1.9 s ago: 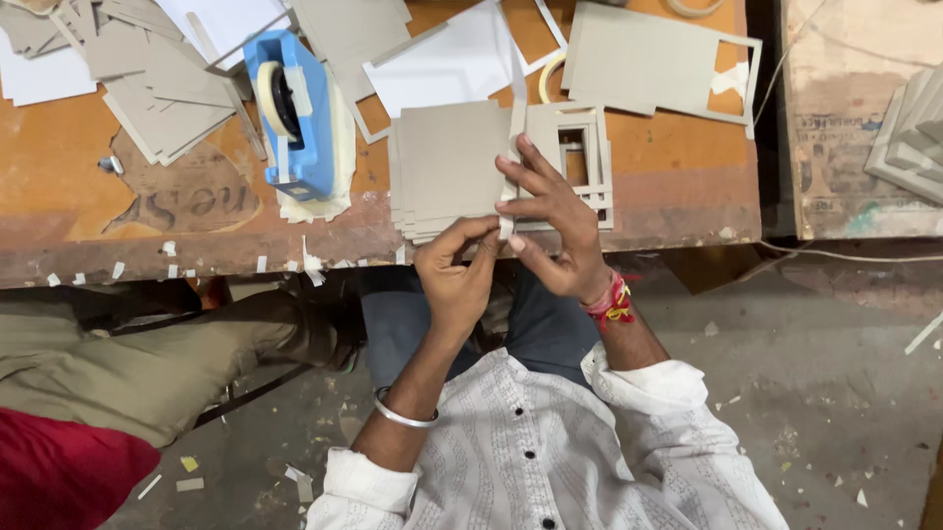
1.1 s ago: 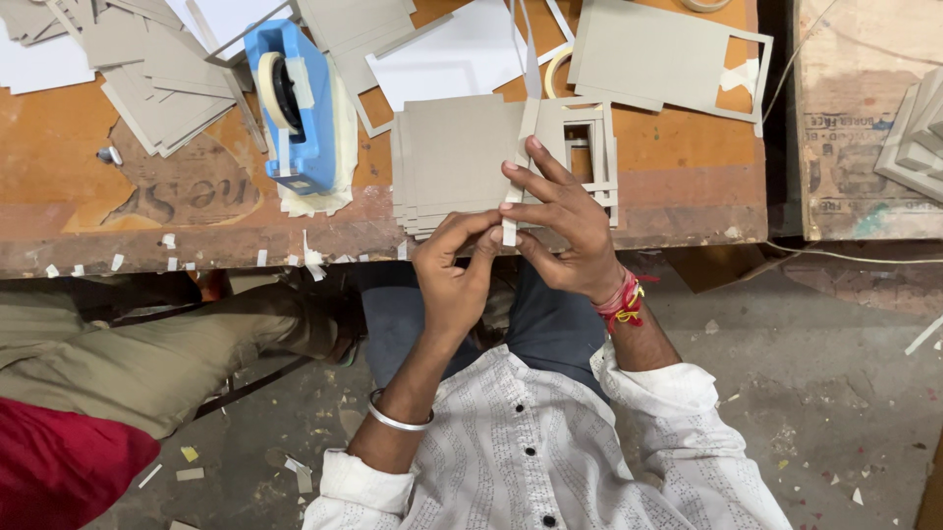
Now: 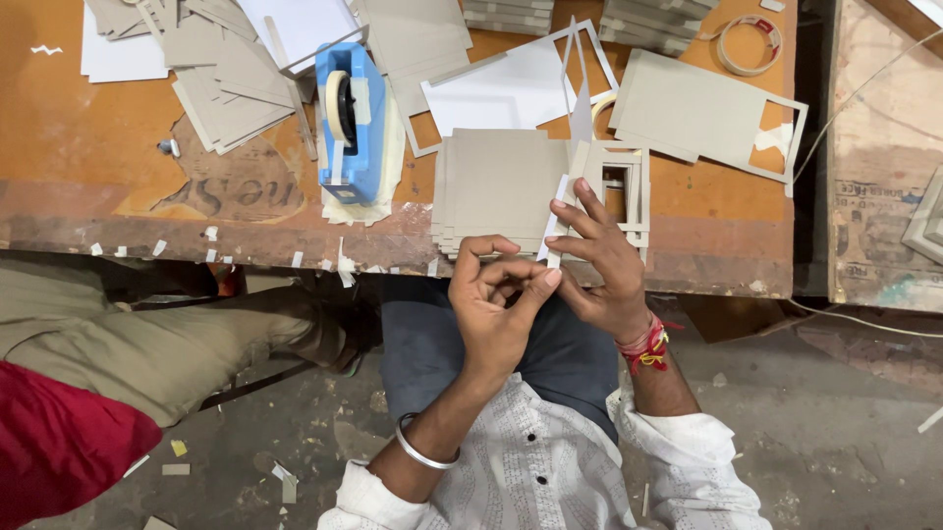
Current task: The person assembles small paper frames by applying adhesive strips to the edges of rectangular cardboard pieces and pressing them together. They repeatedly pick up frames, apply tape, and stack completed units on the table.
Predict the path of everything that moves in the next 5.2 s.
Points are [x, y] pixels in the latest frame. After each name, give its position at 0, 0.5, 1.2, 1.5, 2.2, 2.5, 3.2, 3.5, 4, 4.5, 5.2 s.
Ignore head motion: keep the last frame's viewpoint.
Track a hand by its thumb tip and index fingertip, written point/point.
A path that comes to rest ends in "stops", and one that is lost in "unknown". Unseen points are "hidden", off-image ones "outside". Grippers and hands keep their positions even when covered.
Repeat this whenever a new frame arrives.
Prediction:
grey cardboard box blank with window: [576, 156] [576, 160] [576, 157] [574, 158] [572, 157] [572, 156] [572, 159] [566, 195] [554, 287] [542, 329] [533, 196]
left hand: [550, 272]/[512, 248] [551, 274]/[517, 258] [554, 268]/[550, 258] [548, 267]/[546, 261] [550, 265]/[548, 259] [552, 264]/[548, 257] [548, 283]/[555, 264] [515, 299]/[483, 263] [516, 315]/[500, 273] [502, 299]/[497, 275] [495, 249]/[463, 195]
right hand: [545, 264]/[550, 242] [547, 268]/[552, 246] [558, 264]/[555, 243] [542, 268]/[552, 246] [545, 264]/[553, 251] [544, 262]/[554, 247] [554, 265]/[576, 241] [598, 294]/[625, 286] [576, 296]/[590, 268] [551, 303]/[566, 278] [539, 254]/[546, 225]

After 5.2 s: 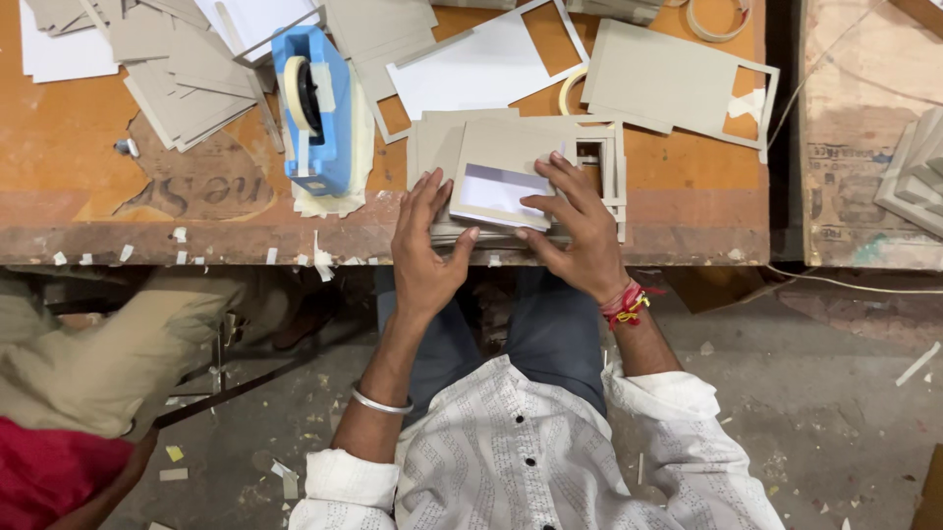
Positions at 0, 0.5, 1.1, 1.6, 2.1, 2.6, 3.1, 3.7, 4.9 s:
small piece of tape: hidden hidden hidden hidden [286, 136] [254, 113] [212, 128] [221, 58] [264, 151]
left hand: [475, 230]/[439, 176] [470, 225]/[453, 210] [473, 222]/[461, 216] [349, 206]/[333, 195] [295, 163]/[294, 172] [295, 138]/[249, 112] [276, 152]/[211, 135] [304, 110]/[228, 59] [301, 171]/[253, 144]
right hand: [520, 232]/[525, 203] [521, 231]/[521, 213] [531, 227]/[507, 209] stops

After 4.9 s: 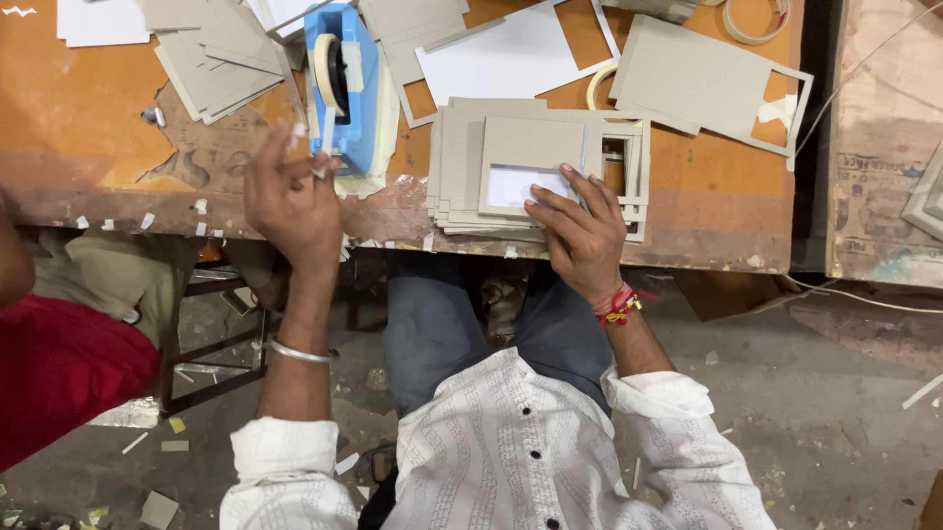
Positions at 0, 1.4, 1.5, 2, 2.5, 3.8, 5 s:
grey cardboard box blank with window: [532, 168] [535, 168] [534, 172] [533, 170] [534, 172] [512, 229] [533, 166]
left hand: [332, 154]/[289, 124] [398, 255]/[379, 237] [460, 246]/[454, 239] [496, 220]/[494, 235] [498, 221]/[497, 237] [476, 255]/[465, 260] [538, 227]/[525, 209]
right hand: [546, 216]/[530, 203] [545, 218]/[534, 209] [545, 220]/[532, 208] [542, 217]/[529, 208] [538, 221]/[532, 210] [549, 263]/[542, 256] [564, 241]/[564, 223]

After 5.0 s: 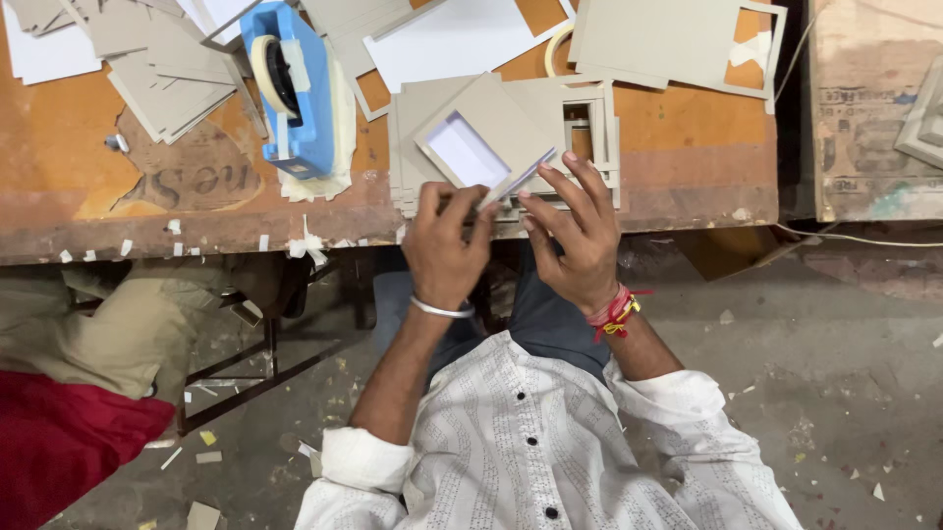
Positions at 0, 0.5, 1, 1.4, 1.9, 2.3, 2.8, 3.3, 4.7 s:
grey cardboard box blank with window: [483, 140] [493, 152] [491, 152] [491, 152] [486, 153] [484, 154] [479, 155] [486, 157] [484, 172]
small piece of tape: hidden hidden hidden hidden hidden hidden [206, 138] [260, 186] [416, 216]
left hand: [499, 203]/[483, 186] [445, 193]/[453, 175] [447, 195]/[453, 176] [441, 190]/[450, 179] [431, 204]/[427, 177] [262, 121]/[273, 134] [258, 159]/[212, 145] [320, 199]/[266, 187] [489, 245]/[410, 217]
right hand: [526, 214]/[520, 195] [494, 213]/[493, 129] [510, 206]/[510, 158] [509, 210]/[510, 160] [511, 210]/[505, 161] [507, 208]/[501, 159] [507, 214]/[500, 169] [511, 214]/[506, 168] [509, 246]/[501, 181]

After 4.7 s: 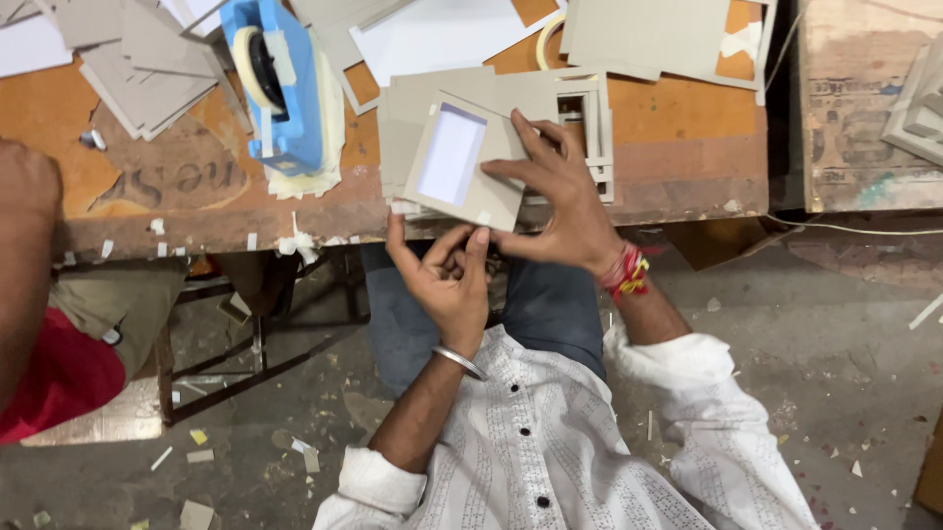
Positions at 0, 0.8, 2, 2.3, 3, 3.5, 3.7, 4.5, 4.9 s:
grey cardboard box blank with window: [471, 162] [500, 158] [501, 155] [495, 148] [492, 146] [488, 156] stops
small piece of tape: [404, 208] [393, 184] [415, 168] [417, 167] [421, 170] [467, 218] [471, 221] [470, 221] [468, 210]
left hand: [479, 235]/[398, 209] [475, 208]/[390, 177] [444, 202]/[407, 156] [443, 200]/[404, 156] [443, 197]/[409, 156] [456, 219]/[458, 213] [468, 228]/[474, 221] [464, 212]/[472, 228] [466, 215]/[465, 220]
right hand: [499, 236]/[489, 170] [481, 255]/[507, 214] [486, 219]/[498, 125] [490, 212]/[482, 132] [489, 209]/[481, 138] [487, 216]/[476, 148] [487, 218]/[473, 150] stops

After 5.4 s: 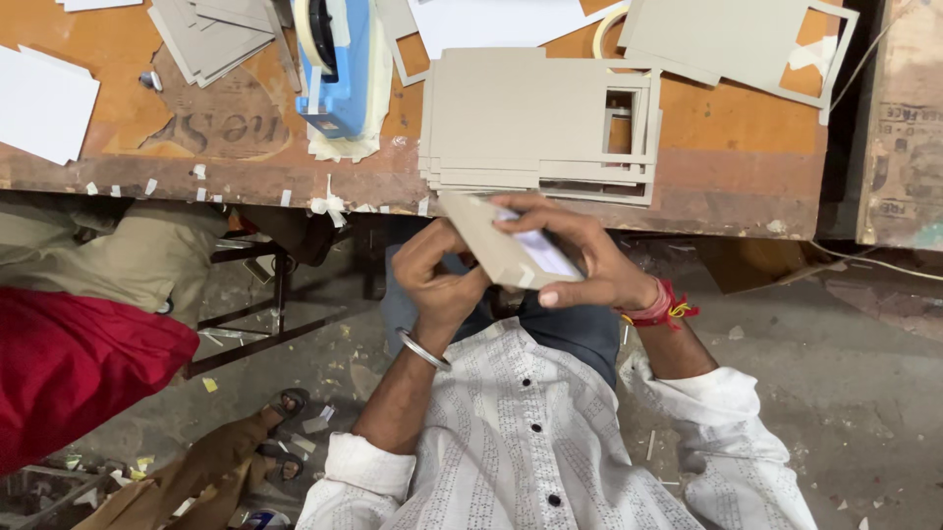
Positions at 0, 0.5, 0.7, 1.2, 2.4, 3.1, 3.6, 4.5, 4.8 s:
grey cardboard box blank with window: [510, 241] [534, 182] [545, 139] [532, 137] hidden outside hidden hidden hidden
grey cardboard box blank with window: [538, 112] [538, 112] [538, 112] [538, 112] [538, 112] [538, 112] [538, 112] [545, 116] [502, 178]
small piece of tape: [526, 277] [505, 164] [495, 108] [485, 112] hidden hidden hidden hidden hidden
left hand: [492, 240]/[474, 239] [498, 210]/[496, 210] [472, 123]/[453, 101] [499, 191]/[480, 156] [418, 114]/[414, 106] [417, 115]/[414, 108] [416, 115]/[413, 106] [416, 149]/[414, 143] [451, 180]/[410, 143]
right hand: [545, 302]/[501, 227] [508, 256]/[539, 182] [525, 239]/[574, 168] [577, 192]/[585, 152] unknown

